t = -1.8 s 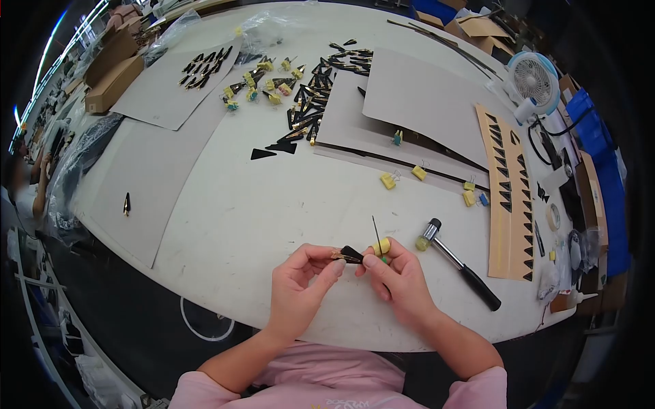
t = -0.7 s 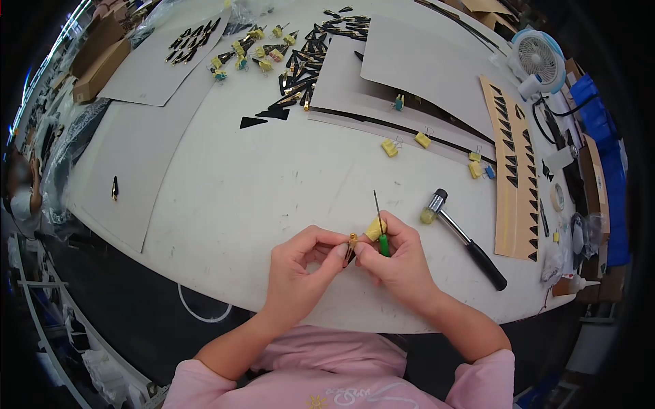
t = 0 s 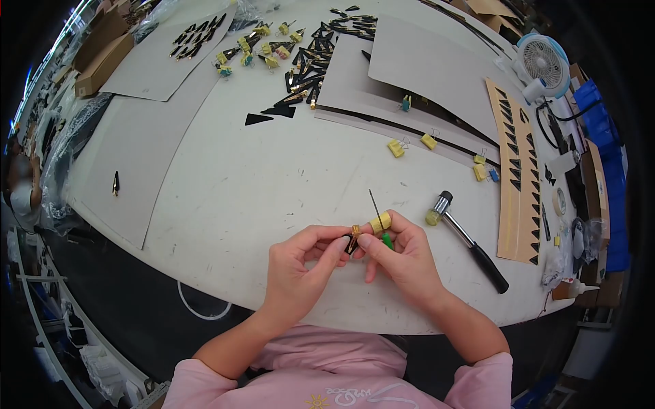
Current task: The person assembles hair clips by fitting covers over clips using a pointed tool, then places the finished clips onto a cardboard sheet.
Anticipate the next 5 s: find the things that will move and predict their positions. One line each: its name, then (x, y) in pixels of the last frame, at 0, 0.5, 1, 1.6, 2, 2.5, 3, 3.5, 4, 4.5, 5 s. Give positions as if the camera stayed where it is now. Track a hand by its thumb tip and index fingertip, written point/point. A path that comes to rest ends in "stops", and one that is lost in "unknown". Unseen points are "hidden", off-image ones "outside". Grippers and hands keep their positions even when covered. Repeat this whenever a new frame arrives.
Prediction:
green-handled awl: (383, 229) (379, 232) (367, 246) (381, 230) (379, 231) (365, 229) (305, 189) (296, 202) (306, 179) stops
black and gold hair clip: (352, 241) (350, 245) (336, 257) (345, 258) (343, 254) (332, 233) (227, 176) (136, 183) stops
left hand: (343, 245)/(346, 231) (344, 241)/(347, 234) (330, 233)/(332, 250) (346, 246)/(348, 248) (340, 241)/(340, 248) (316, 223)/(322, 222) (196, 182)/(200, 179) (131, 182)/(125, 174) (193, 56)/(186, 52) (195, 53)/(189, 53) (169, 52)/(165, 52)
right hand: (363, 236)/(360, 234) (361, 241)/(358, 238) (342, 259)/(352, 257) (356, 240)/(362, 244) (359, 240)/(356, 241) (342, 247)/(349, 238) (288, 202)/(284, 190) (286, 208)/(281, 207) (295, 178)/(290, 175) unknown

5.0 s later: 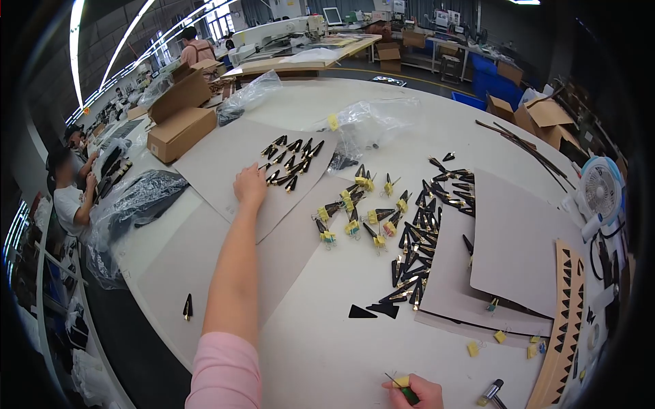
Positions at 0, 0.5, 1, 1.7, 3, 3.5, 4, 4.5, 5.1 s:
green-handled awl: (403, 390) (406, 388) (456, 389) (455, 390) (445, 392) stops
black and gold hair clip: (264, 167) (269, 181) (434, 382) (427, 389) (424, 393) (425, 392) (418, 395) stops
left hand: (259, 169)/(254, 166) (272, 185)/(267, 192) (428, 399)/(439, 398) (415, 400)/(429, 394) (425, 401)/(436, 394) (424, 395)/(432, 392) stops
right hand: (394, 387)/(391, 384) (397, 388)/(392, 382) (449, 393)/(443, 380) (436, 402)/(435, 397) (429, 399)/(434, 393) (427, 397)/(433, 392) stops

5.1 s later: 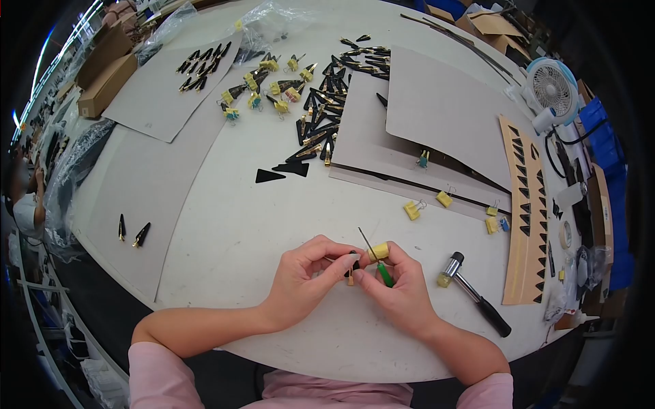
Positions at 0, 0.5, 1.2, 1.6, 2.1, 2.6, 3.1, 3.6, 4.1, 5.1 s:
green-handled awl: (379, 263) (378, 263) (378, 262) (385, 261) (383, 261) (399, 256) (387, 265) (384, 263) (379, 265) (378, 261)
black and gold hair clip: (352, 271) (352, 272) (353, 271) (357, 261) (359, 259) (365, 258) (362, 262) stops
left hand: (348, 259)/(359, 255) (349, 261)/(359, 254) (351, 263)/(362, 253) (349, 265)/(351, 247) (348, 260)/(348, 244) (351, 269)/(348, 254) (351, 266)/(360, 253) (350, 262)/(359, 253) (345, 259)/(355, 257) (347, 266)/(355, 258)
right hand: (359, 271)/(364, 266) (358, 273)/(365, 268) (360, 273)/(367, 267) (364, 271)/(371, 257) (365, 273)/(376, 248) (379, 264)/(391, 238) (367, 273)/(375, 259) (362, 270)/(370, 262) (359, 273)/(366, 263) (359, 272)/(363, 263)

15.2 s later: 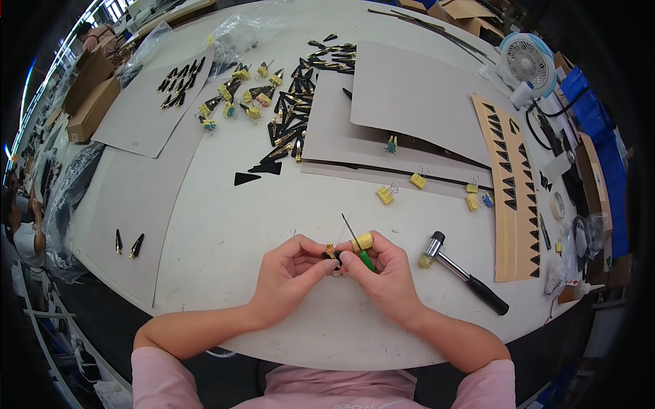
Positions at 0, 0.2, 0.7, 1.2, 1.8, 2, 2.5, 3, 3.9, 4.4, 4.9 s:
green-handled awl: (361, 249) (361, 251) (365, 241) (374, 234) (381, 245) (377, 260) (402, 310) (374, 344) (384, 305) (381, 275) (395, 273)
black and gold hair clip: (333, 257) (333, 256) (338, 261) (345, 246) (325, 263) (324, 260) (324, 260) (324, 260) (324, 260) (324, 260) (332, 262)
left hand: (330, 264)/(328, 253) (330, 264)/(326, 253) (335, 270)/(334, 257) (332, 262)/(337, 239) (311, 260)/(311, 253) (300, 244)/(305, 233) (360, 318)/(351, 316) (311, 360)/(311, 362) (201, 345)/(194, 347) (219, 364)/(230, 364) (323, 268)/(325, 255)
right hand: (345, 255)/(340, 251) (346, 256)/(342, 251) (347, 249)/(347, 251) (354, 243)/(356, 241) (384, 252)/(372, 251) (383, 267)/(374, 269) (392, 323)/(398, 318) (362, 362)/(374, 353) (376, 306)/(373, 305) (375, 278)/(375, 275) (386, 278)/(385, 265)

